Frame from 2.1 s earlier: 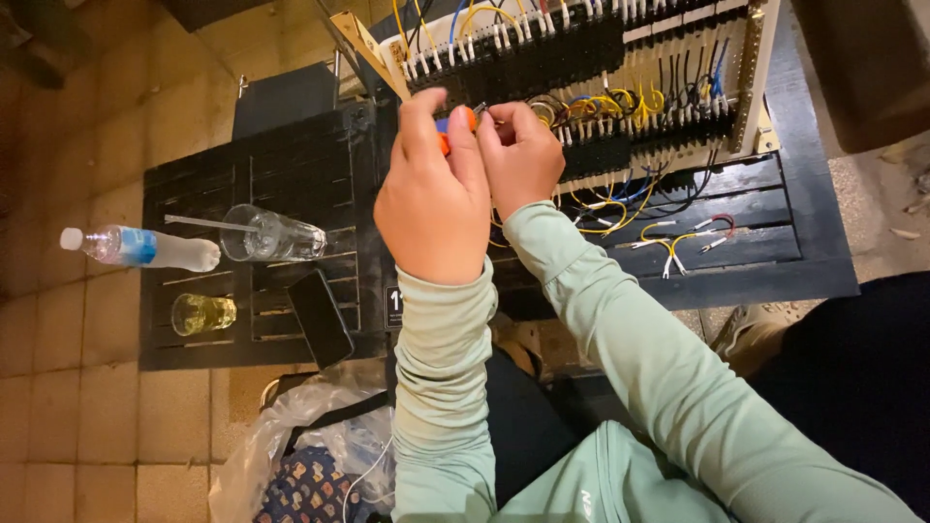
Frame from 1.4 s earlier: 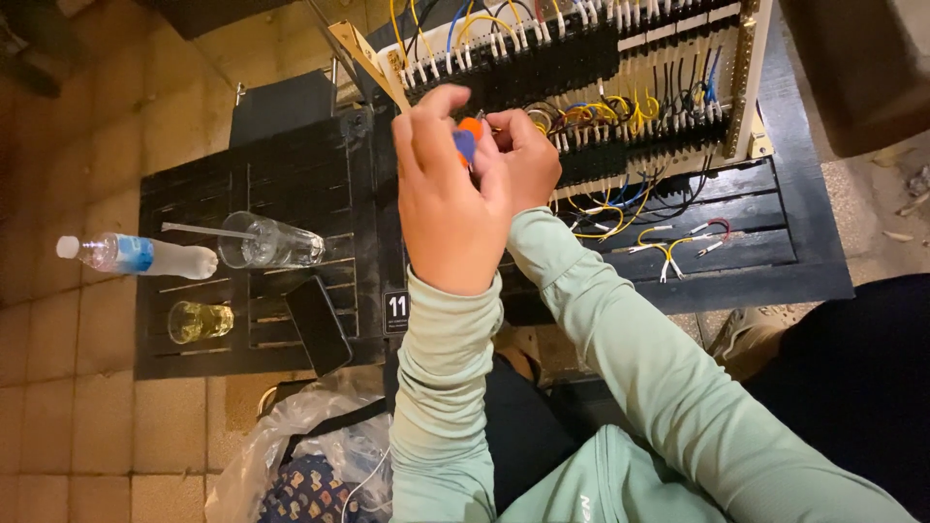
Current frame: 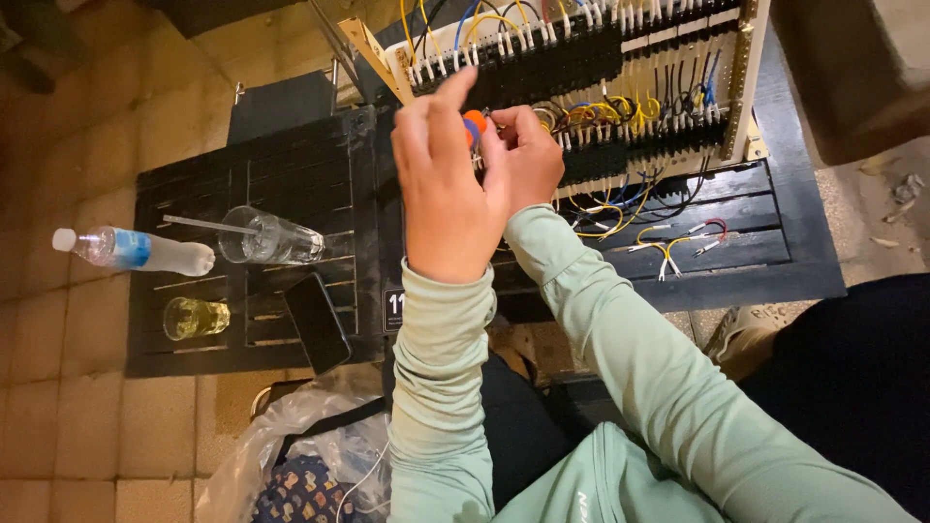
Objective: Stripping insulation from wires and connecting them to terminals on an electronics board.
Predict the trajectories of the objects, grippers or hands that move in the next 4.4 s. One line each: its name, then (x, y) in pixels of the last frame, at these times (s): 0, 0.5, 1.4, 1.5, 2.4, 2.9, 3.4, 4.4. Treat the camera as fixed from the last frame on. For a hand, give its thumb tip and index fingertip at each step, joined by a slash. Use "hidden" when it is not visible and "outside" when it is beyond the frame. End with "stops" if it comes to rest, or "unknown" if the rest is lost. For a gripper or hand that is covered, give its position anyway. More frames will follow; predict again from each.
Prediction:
orange and blue screwdriver: (472, 126) (472, 132) (462, 122) (457, 125) (474, 132) (480, 129) (558, 108) (593, 74)
left hand: (485, 134)/(471, 81) (484, 135)/(470, 99) (459, 137)/(445, 101) (464, 148)/(442, 115) (493, 161)/(482, 130) (488, 153)/(482, 120) (549, 135)/(538, 97) (580, 86)/outside
right hand: (488, 125)/(491, 128) (488, 133)/(490, 125) (523, 184)/(520, 172) (546, 166)/(544, 160) (564, 99)/(585, 83) (571, 107)/(585, 94) (578, 104)/(581, 91) (577, 106)/(576, 100)

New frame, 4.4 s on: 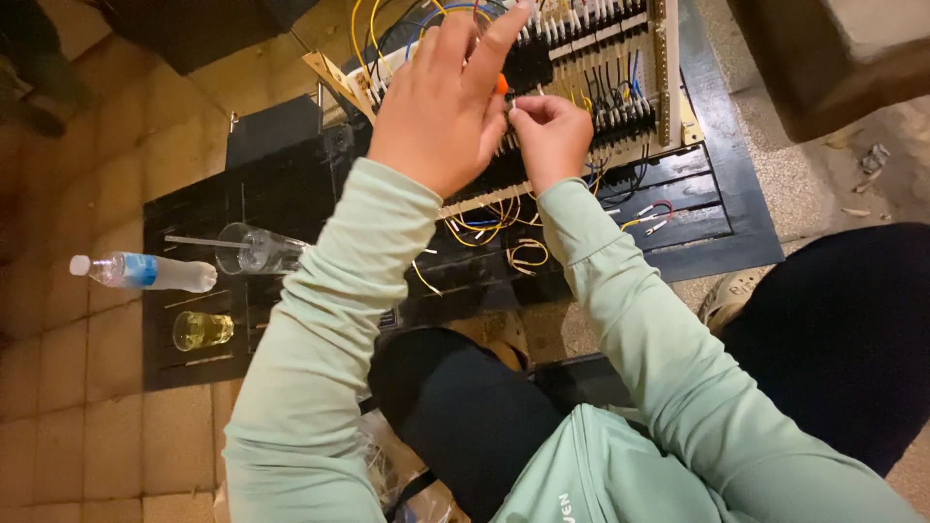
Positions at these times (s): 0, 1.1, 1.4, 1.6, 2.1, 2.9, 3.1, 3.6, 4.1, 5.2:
left hand: (496, 94)/(514, 16) (526, 77)/(524, 24) (534, 104)/(564, 25) (544, 93)/(552, 36) (536, 106)/(559, 39) (528, 85)/(552, 28) (535, 100)/(570, 56) (528, 89)/(554, 22) (526, 102)/(567, 49) (513, 108)/(520, 97)
right hand: (515, 110)/(515, 104) (530, 81)/(531, 100) (536, 89)/(538, 92) (545, 85)/(540, 92) (527, 93)/(534, 93) (536, 90)/(536, 81) (537, 93)/(542, 99) (520, 102)/(533, 94) (545, 86)/(539, 71) (529, 102)/(531, 96)

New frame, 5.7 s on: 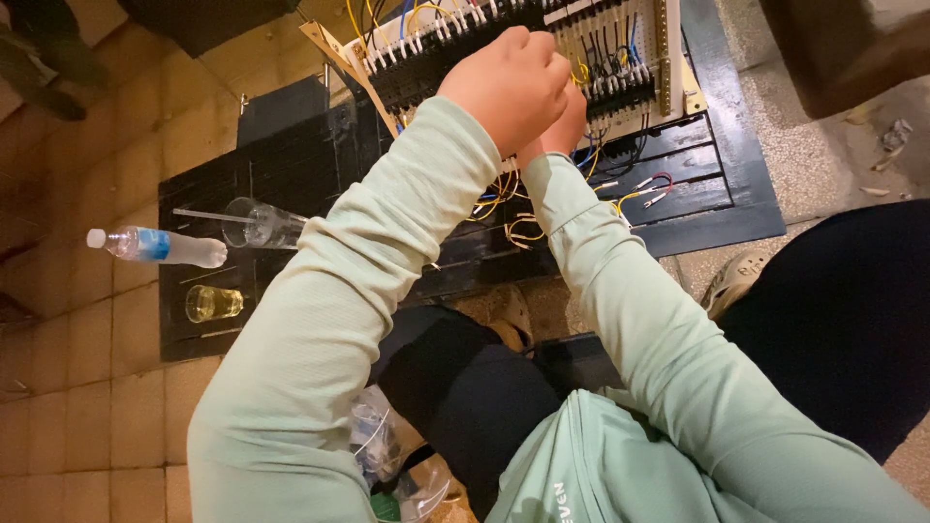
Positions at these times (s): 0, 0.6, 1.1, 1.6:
orange and blue screwdriver: hidden hidden (507, 169) (543, 189)
left hand: (534, 88)/(537, 99) (507, 95)/(540, 92) (504, 184)/(502, 167) (527, 195)/(523, 173)
right hand: (527, 73)/(526, 90) (532, 83)/(522, 92) (625, 140)/(623, 125) (764, 270)/(734, 215)

